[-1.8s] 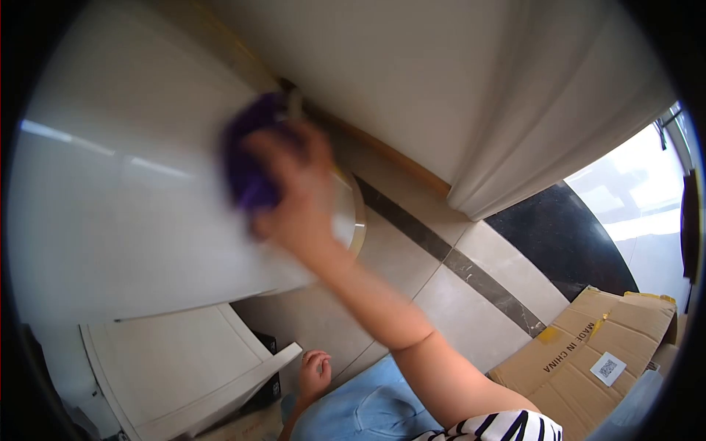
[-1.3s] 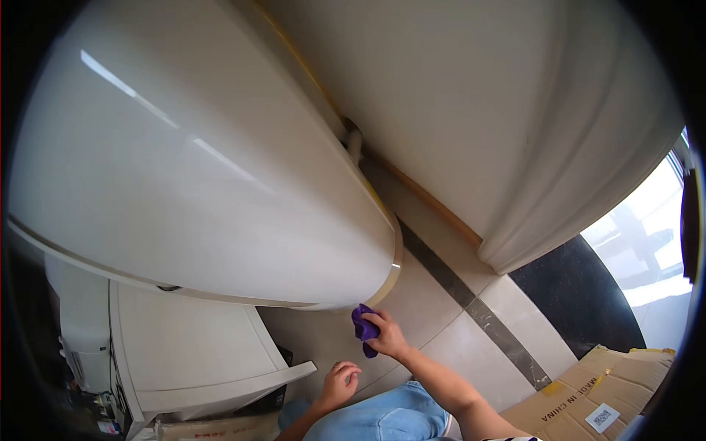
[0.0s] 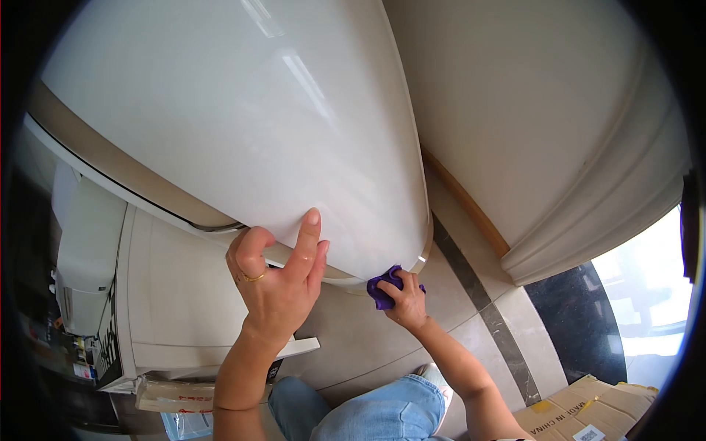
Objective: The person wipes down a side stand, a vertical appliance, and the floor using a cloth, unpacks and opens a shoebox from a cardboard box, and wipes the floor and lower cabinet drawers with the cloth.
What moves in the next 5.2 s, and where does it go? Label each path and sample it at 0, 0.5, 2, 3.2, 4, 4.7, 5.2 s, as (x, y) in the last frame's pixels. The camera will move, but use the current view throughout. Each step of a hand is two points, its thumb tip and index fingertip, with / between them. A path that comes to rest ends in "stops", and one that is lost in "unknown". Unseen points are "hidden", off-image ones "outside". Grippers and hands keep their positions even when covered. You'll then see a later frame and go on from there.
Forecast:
purple cloth: (387, 288) (387, 287) (323, 214) (191, 174) (418, 265) (362, 299) (360, 294)
left hand: (317, 246)/(316, 212) (317, 245)/(321, 216) (290, 242)/(289, 248) (308, 303)/(297, 321) (328, 366)/(324, 370) (305, 391)/(303, 394) (292, 399)/(290, 401)
right hand: (387, 300)/(379, 285) (387, 301)/(379, 285) (335, 251)/(334, 221) (236, 204)/(208, 198) (412, 278)/(415, 258) (355, 313)/(343, 308) (349, 311)/(342, 306)

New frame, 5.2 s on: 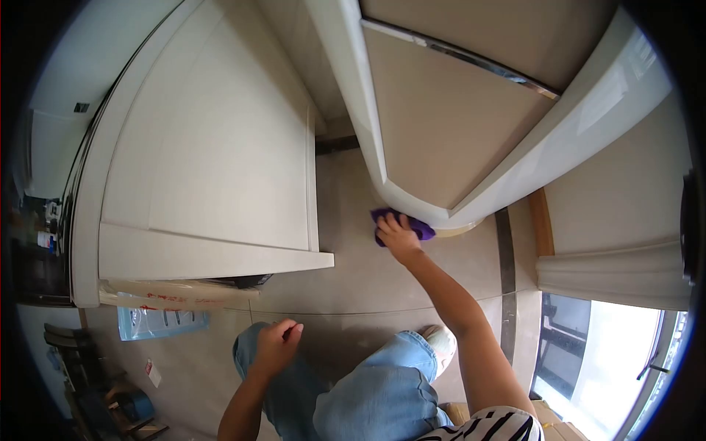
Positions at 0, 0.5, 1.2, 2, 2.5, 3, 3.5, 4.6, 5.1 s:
purple cloth: (402, 226) (514, 259) (517, 268) (350, 337) stops
beige plastic package with red lettering: (176, 295) (176, 295) (176, 295) (106, 326) (105, 355) outside (241, 284) hidden hidden
left hand: (301, 329)/(297, 330) (298, 327)/(293, 331) (278, 311)/(275, 312) (110, 306)/(85, 284) (109, 336)/(98, 320) (48, 343)/(40, 327) (62, 279)/(50, 256) (66, 281)/(61, 253) (64, 281)/(58, 253)
right hand: (388, 239)/(382, 231) (507, 260)/(513, 247) (509, 278)/(523, 262) (172, 357)/(147, 334) (125, 324)/(97, 295) outside (261, 226)/(257, 242) (295, 23)/(299, 10) (403, 98)/(408, 91)

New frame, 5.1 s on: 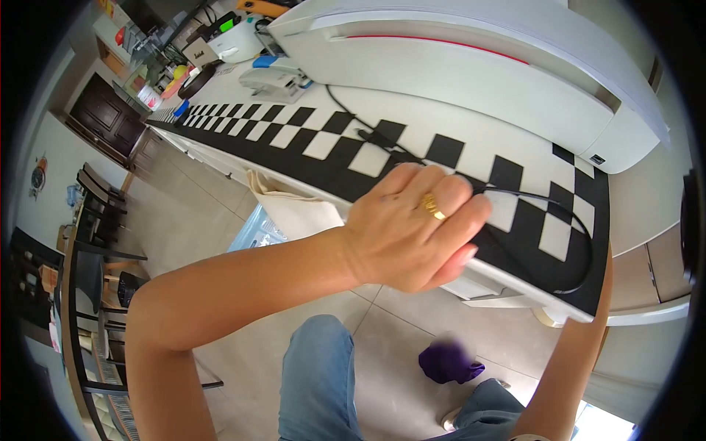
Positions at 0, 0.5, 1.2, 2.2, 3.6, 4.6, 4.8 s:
cream folded mat: (298, 212) (298, 212) (392, 342) (555, 219) hidden (594, 230) (594, 230)
light blue plastic pouch: (257, 233) (257, 233) (257, 233) (257, 233) (293, 258) (521, 349) (533, 309)
left hand: (469, 245)/(474, 205) (473, 236)/(484, 212) (456, 236)/(469, 212) (443, 235)/(466, 215) (259, 258)/(251, 257) (541, 355)/(528, 351) (573, 314)/(558, 314)
right hand: (588, 227)/(591, 224) (383, 321)/(370, 303) (433, 402)/(446, 392) (582, 172)/(588, 168) (467, 425)/(464, 420) (492, 404)/(529, 372) (513, 356)/(532, 333)

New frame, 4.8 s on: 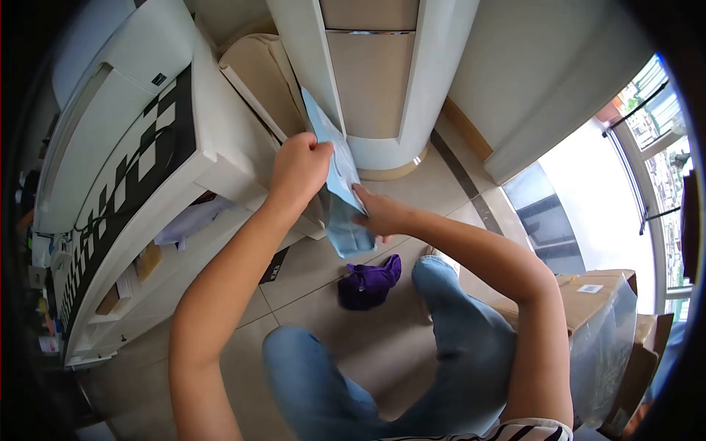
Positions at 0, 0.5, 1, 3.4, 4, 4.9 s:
purple cloth: (368, 283) (368, 283) (365, 286) (459, 228) (482, 201) (373, 242)
light blue plastic pouch: (340, 182) (310, 166) stops
left hand: (327, 148)/(318, 164) (196, 185)/(200, 170) (146, 131)/(139, 92) (194, 165)/(160, 115) (219, 154)/(200, 112) (201, 177)/(179, 116)
right hand: (353, 231)/(357, 197) (401, 229)/(398, 211) (384, 286)/(379, 265) (457, 227)/(459, 214) (488, 193)/(491, 183) (389, 241)/(378, 225)

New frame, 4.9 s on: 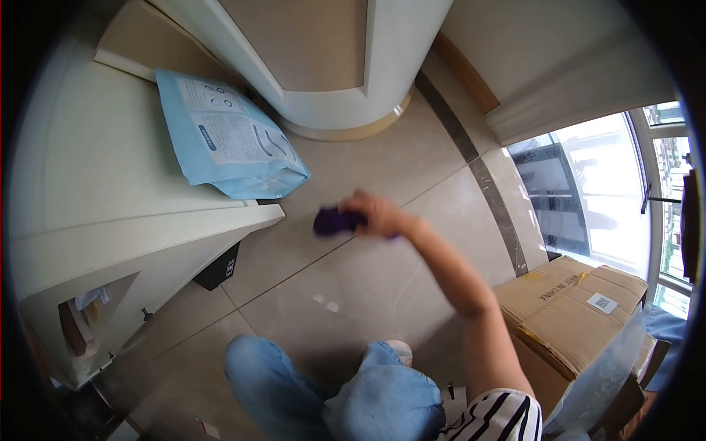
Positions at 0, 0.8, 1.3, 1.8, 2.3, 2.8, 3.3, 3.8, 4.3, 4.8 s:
purple cloth: (342, 222) (411, 256) (309, 329) (326, 322) (266, 256) (242, 273) (246, 332) (253, 285) (248, 285) (286, 298)
right hand: (360, 232)/(343, 211) (428, 264)/(416, 236) (323, 336)/(305, 326) (337, 334)/(324, 319) (285, 258)/(267, 245) (252, 272)/(248, 265) (265, 345)/(252, 320) (393, 348)/(388, 339) (389, 330)/(385, 321) (373, 340)/(367, 334)

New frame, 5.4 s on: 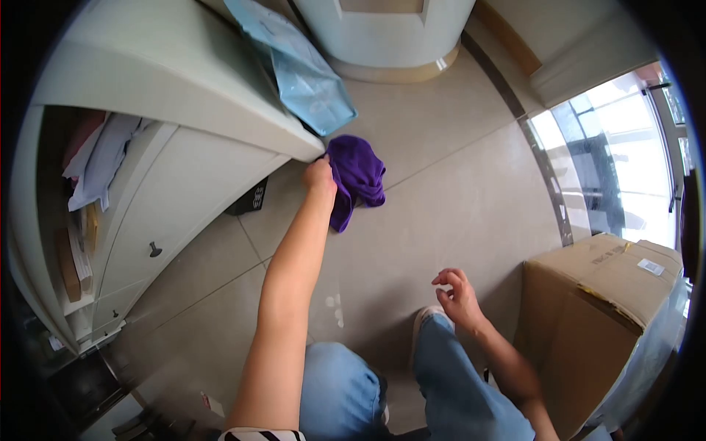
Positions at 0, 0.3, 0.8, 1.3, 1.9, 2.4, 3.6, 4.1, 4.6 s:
purple cloth: (354, 176) (341, 180) (330, 188) (317, 314) (317, 314) (317, 314) (317, 314) (320, 308) (321, 303)
large cardboard box with plastic bags inside: (596, 325) (596, 325) (596, 325) (596, 325) (610, 372) (604, 311) (574, 173) (535, 177) (544, 166)
left hand: (323, 152)/(326, 153) (308, 160)/(307, 162) (353, 183)/(332, 162) (373, 291)/(376, 274) (630, 319)/(636, 304) (495, 344)/(510, 287) (467, 242)/(413, 114) (446, 177)/(422, 83) (328, 321)/(316, 292)
right hand: (441, 294)/(436, 285) (446, 293)/(442, 284) (450, 295)/(445, 288) (471, 351)/(470, 347) (538, 415)/(536, 407) (542, 396)/(554, 381) unknown

